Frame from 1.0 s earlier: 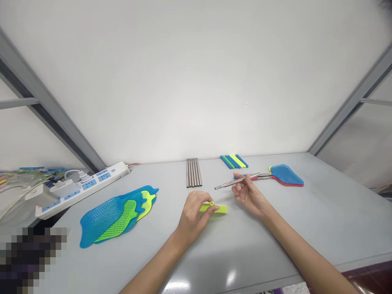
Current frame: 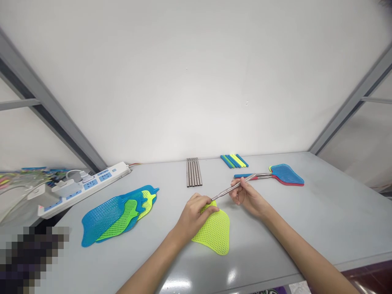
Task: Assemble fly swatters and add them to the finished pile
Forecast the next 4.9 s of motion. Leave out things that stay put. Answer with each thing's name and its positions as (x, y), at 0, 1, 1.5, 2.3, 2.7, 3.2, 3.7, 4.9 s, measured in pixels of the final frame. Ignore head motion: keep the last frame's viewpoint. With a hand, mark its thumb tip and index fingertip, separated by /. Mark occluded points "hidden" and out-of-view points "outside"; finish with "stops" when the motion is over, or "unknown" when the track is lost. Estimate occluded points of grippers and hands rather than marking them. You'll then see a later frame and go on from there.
neon yellow swatter head: (212, 229) (210, 244) (208, 249) (206, 252) (204, 252) (210, 221) (204, 197) (207, 210)
metal rod: (233, 187) (236, 190) (234, 191) (232, 194) (231, 193) (241, 185) (242, 182) (245, 194)
left hand: (216, 207)/(211, 212) (223, 216)/(215, 222) (225, 219)/(215, 226) (223, 219)/(212, 228) (222, 218)/(210, 227) (208, 200)/(210, 191) (201, 191)/(205, 188) (208, 198)/(210, 199)
right hand: (242, 178)/(232, 185) (241, 179)/(234, 189) (237, 181)/(231, 192) (233, 186)/(229, 195) (232, 188)/(229, 197) (243, 177)/(240, 184) (247, 176)/(242, 179) (259, 181)/(268, 187)

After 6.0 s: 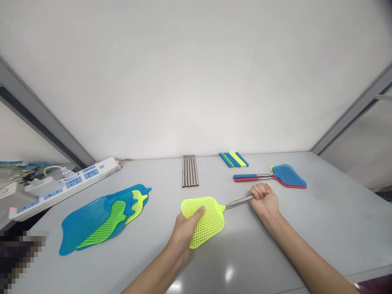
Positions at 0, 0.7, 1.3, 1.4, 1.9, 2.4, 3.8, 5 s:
right hand: (263, 183)/(270, 194) (263, 185)/(269, 195) (268, 180)/(275, 190) (269, 178)/(275, 188) (267, 172)/(270, 180) (263, 173)/(268, 180) (259, 177)/(265, 183) (260, 178)/(266, 189)

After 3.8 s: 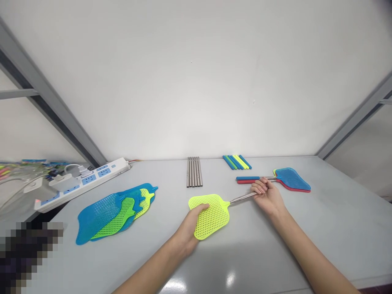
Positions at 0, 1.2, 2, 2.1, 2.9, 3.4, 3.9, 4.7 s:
neon yellow swatter head: (209, 215) (208, 217) (207, 217) (208, 216) (181, 192) (181, 192) (185, 193) (194, 197)
metal rod: (250, 195) (250, 198) (249, 198) (249, 197) (209, 161) (210, 161) (214, 164) (230, 170)
neon yellow handle grip: (241, 162) (241, 162) (241, 162) (241, 162) (241, 162) (241, 162) (244, 163) (256, 168)
left hand: (209, 206)/(213, 206) (214, 207)/(215, 206) (212, 208)/(214, 207) (213, 207)/(215, 206) (185, 185)/(187, 182) (185, 185)/(189, 182) (189, 187)/(190, 185) (196, 190)/(199, 186)
right hand: (261, 179)/(268, 185) (263, 180)/(269, 191) (263, 180)/(269, 191) (263, 178)/(270, 190) (255, 166)/(253, 162) (245, 161)/(247, 161) (248, 161)/(248, 161) (267, 167)/(266, 166)

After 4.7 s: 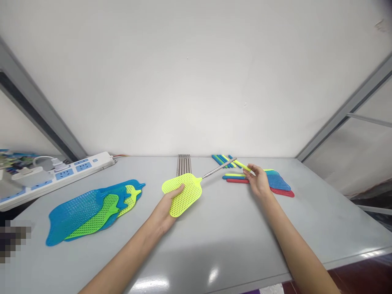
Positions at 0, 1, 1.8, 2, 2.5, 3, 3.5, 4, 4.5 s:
neon yellow swatter head: (183, 194) (183, 195) (190, 202) stops
metal rod: (219, 168) (220, 172) (231, 192) (230, 191) (230, 188) stops
neon yellow handle grip: (244, 167) (246, 168) (247, 178) (252, 181) (255, 181) (258, 180) (258, 181) (246, 182) (246, 182)
left hand: (185, 187)/(188, 184) (187, 188)/(189, 185) (194, 195)/(198, 193) (193, 194)/(198, 193) (192, 193)/(197, 192) (192, 192)/(195, 191) (191, 192)/(195, 191) (193, 193)/(196, 190) (194, 194)/(197, 191)
right hand: (253, 167)/(253, 165) (255, 168)/(253, 166) (255, 167)/(256, 169) (254, 168)/(257, 170) (259, 172)/(266, 176) (261, 174)/(269, 177) (261, 174)/(267, 177) (250, 173)/(256, 176) (250, 172)/(255, 175)

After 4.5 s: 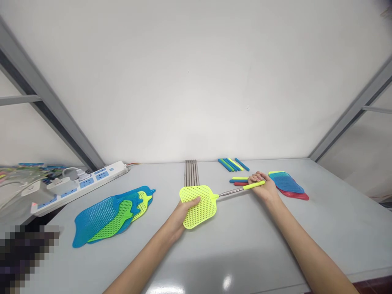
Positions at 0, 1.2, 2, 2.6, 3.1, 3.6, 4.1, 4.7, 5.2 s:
neon yellow swatter head: (198, 205) (200, 211) (196, 211) (194, 204) (168, 176) (155, 181) (163, 193) (158, 185) (158, 187)
metal rod: (236, 190) (237, 193) (234, 196) (232, 191) (212, 181) (200, 190) (203, 190) (198, 196) (193, 202)
neon yellow handle grip: (254, 185) (254, 187) (250, 191) (250, 187) (232, 185) (220, 195) (224, 191) (221, 203) (212, 212)
left hand: (201, 198)/(205, 195) (205, 200)/(206, 199) (202, 201)/(204, 199) (195, 192)/(200, 193) (186, 184)/(185, 171) (173, 181)/(183, 179) (183, 188)/(188, 188) (179, 186)/(183, 188) (172, 190)/(182, 193)
right hand: (259, 175)/(264, 178) (258, 174)/(266, 179) (257, 178)/(262, 183) (260, 175)/(264, 180) (235, 180)/(233, 178) (224, 191)/(222, 197) (228, 185)/(225, 189) (222, 198)/(216, 209) (212, 207)/(208, 218)

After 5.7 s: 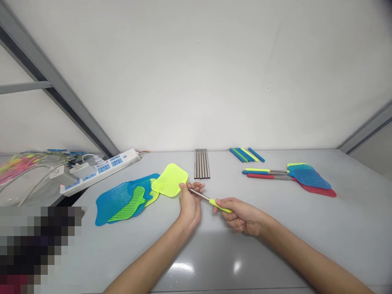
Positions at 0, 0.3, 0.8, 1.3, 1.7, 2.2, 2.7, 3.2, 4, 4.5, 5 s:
neon yellow swatter head: (171, 180) (166, 175) (195, 144) (202, 152) (200, 153) (190, 153) (173, 150) (182, 150) (186, 156) (179, 161) (174, 167)
metal rod: (202, 196) (201, 193) (211, 181) (215, 186) (215, 187) (210, 191) (199, 186) (206, 187) (207, 183) (207, 184) (211, 177)
neon yellow handle grip: (220, 206) (220, 203) (220, 205) (222, 204) (223, 205) (221, 211) (216, 210) (219, 211) (220, 200) (226, 200) (230, 184)
left hand: (182, 182)/(191, 187) (180, 179)/(187, 184) (197, 152)/(209, 162) (204, 158)/(213, 169) (206, 161)/(211, 171) (197, 165)/(206, 174) (183, 158)/(192, 169) (188, 162)/(197, 174) (193, 164)/(202, 173) (191, 169)/(201, 175) (192, 171)/(198, 166)
right hand: (219, 200)/(216, 211) (219, 199)/(217, 208) (219, 194)/(217, 206) (223, 193)/(223, 209) (222, 193)/(224, 210) (218, 199)/(222, 216) (215, 202)/(213, 216) (223, 198)/(222, 221) (219, 192)/(224, 206) (225, 193)/(220, 202) (233, 181)/(228, 184)

